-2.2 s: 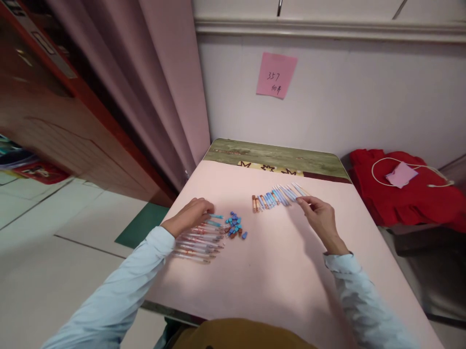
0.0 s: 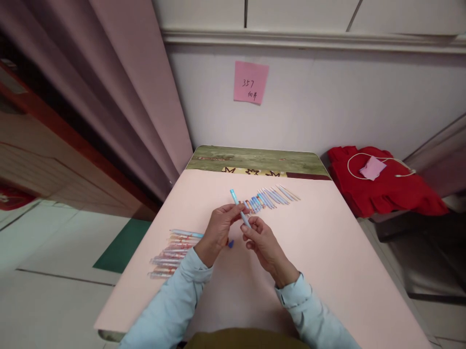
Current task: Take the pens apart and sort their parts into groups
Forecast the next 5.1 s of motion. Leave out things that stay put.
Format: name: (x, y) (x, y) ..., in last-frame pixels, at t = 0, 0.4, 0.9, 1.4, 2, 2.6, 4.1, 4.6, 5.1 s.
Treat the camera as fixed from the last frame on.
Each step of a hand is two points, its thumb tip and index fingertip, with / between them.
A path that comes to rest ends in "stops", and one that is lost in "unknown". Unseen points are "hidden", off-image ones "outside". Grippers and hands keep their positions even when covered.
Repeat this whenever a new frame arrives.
light blue pen barrel: (245, 220) (248, 227) (248, 227) (256, 234) (253, 228) (297, 191) stops
blue pen grip section: (234, 196) (230, 196) (232, 198) (219, 196) (239, 201) (219, 204) (234, 207) (237, 212) (237, 212)
left hand: (245, 206)/(246, 210) (242, 205)/(243, 205) (245, 206)/(244, 209) (231, 201)/(229, 203) (251, 208)/(250, 212) (231, 212)/(230, 210) (236, 217)/(234, 226) (238, 216)/(231, 221) (229, 221)/(227, 220)
right hand: (243, 226)/(247, 224) (248, 219)/(242, 226) (248, 223)/(244, 227) (253, 229)/(253, 235) (252, 226)/(248, 228) (297, 189)/(295, 186) (253, 232)/(252, 233) (256, 221)/(256, 224) (257, 229)/(258, 235)

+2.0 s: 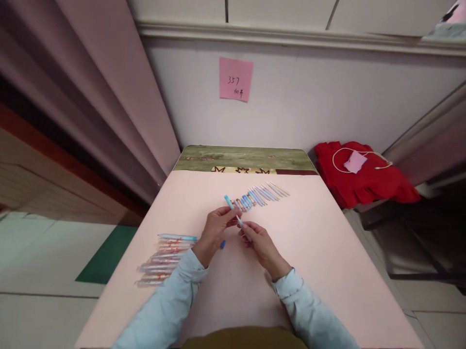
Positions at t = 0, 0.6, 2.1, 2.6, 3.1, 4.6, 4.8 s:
light blue pen barrel: (243, 228) (286, 188) stops
blue pen grip section: (229, 202) (208, 205) (225, 207) (228, 212) stops
left hand: (240, 208)/(240, 211) (220, 213)/(220, 211) (227, 217)/(224, 226) (228, 216)/(222, 222) (220, 222)/(217, 221) (172, 241)/(175, 241) (172, 241)/(177, 241)
right hand: (242, 225)/(238, 228) (285, 185)/(284, 183) (245, 231)/(243, 233) (247, 220)/(247, 223) (248, 228)/(249, 234) (201, 240)/(200, 241) (200, 237)/(201, 236)

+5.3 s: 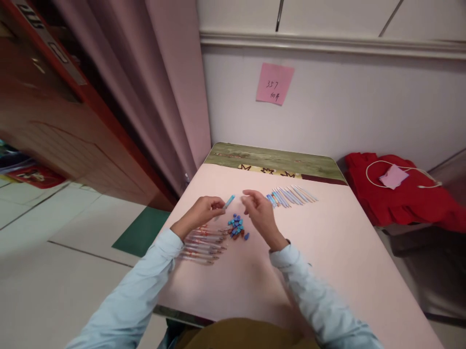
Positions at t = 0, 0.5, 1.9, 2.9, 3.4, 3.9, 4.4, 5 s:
light blue pen barrel: (221, 208) (267, 216) (266, 223) (267, 226) (266, 226) (276, 223) (282, 224) (279, 225)
blue pen grip section: (230, 201) (259, 194) (256, 203) (258, 203) (250, 199) (248, 200) (248, 202) (252, 204)
left hand: (227, 212)/(226, 212) (262, 205)/(268, 211) (266, 213)/(267, 216) (267, 213)/(266, 218) (262, 207)/(258, 211) (254, 208)/(251, 213) (250, 212)/(247, 217) (267, 208)/(265, 212)
right hand: (245, 200)/(243, 200) (269, 220)/(258, 225) (268, 227)/(261, 235) (269, 227)/(261, 231) (266, 231)/(264, 235) (274, 227)/(271, 232) (280, 225)/(278, 231) (279, 226)/(273, 231)

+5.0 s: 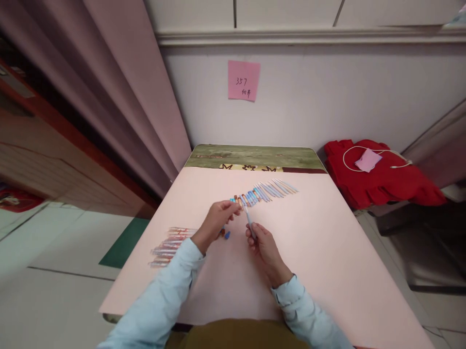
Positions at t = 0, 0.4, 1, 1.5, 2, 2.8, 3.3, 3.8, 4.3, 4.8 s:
light blue pen barrel: (250, 222) (241, 224) (271, 201) (248, 221) (246, 221) (300, 181) (292, 185) stops
thin pen refill: (244, 206) (235, 213) (236, 207) (227, 199) (235, 206) hidden hidden hidden hidden hidden
left hand: (240, 206)/(241, 211) (234, 206)/(234, 209) (230, 195)/(230, 199) (224, 189)/(224, 194) (230, 194)/(230, 198) (261, 249)/(263, 237) (260, 250)/(264, 244) (247, 247)/(250, 244) (196, 238)/(195, 228) (214, 244)/(216, 221)
right hand: (252, 223)/(248, 228) (244, 230)/(241, 235) (272, 195)/(271, 199) (250, 222)/(249, 228) (249, 225)/(247, 230) (299, 179)/(298, 181) (294, 182)/(295, 183) (255, 221)/(255, 218) (227, 246)/(230, 230) (222, 243)/(226, 226)

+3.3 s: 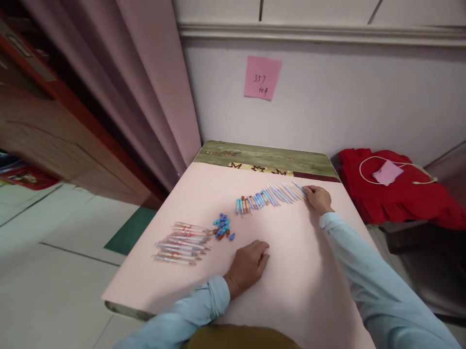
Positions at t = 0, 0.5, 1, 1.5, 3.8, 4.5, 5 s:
pile of blue and brown pen caps: (222, 227) (222, 227) (222, 227) (226, 229) hidden (233, 243) (233, 243)
row of pen barrels and grips: (271, 197) (271, 197) (271, 197) (271, 197) (283, 194) (272, 196) (264, 194)
left hand: (265, 257)/(270, 251) (253, 253)/(257, 249) (201, 236)/(201, 226) (219, 244)/(221, 221) unknown
right hand: (305, 188)/(305, 189) (263, 226)/(263, 222) (232, 248)/(236, 232) (227, 244)/(232, 227) (309, 194)/(311, 191) (285, 190)/(293, 187) (275, 189)/(283, 188)

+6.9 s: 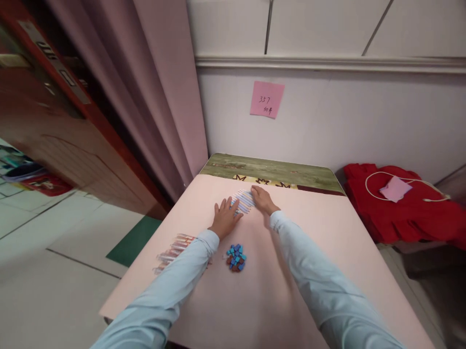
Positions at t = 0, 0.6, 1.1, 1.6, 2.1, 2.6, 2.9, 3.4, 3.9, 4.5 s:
left hand: (241, 214)/(239, 201) (218, 196)/(221, 194) (222, 229)/(232, 210) (238, 225)/(241, 206) (240, 220)/(241, 205) (215, 229)/(217, 232) (227, 234)/(231, 234) (199, 242)/(204, 240) (181, 247)/(185, 245) (189, 245)/(191, 243)
right hand: (254, 190)/(252, 188) (266, 222)/(263, 223) (252, 202)/(254, 197) (243, 198)/(244, 190) (249, 197)/(249, 191) (242, 231)/(240, 228) (248, 232)/(245, 227) (225, 268)/(224, 253) (224, 262)/(220, 256) (221, 258)/(219, 256)

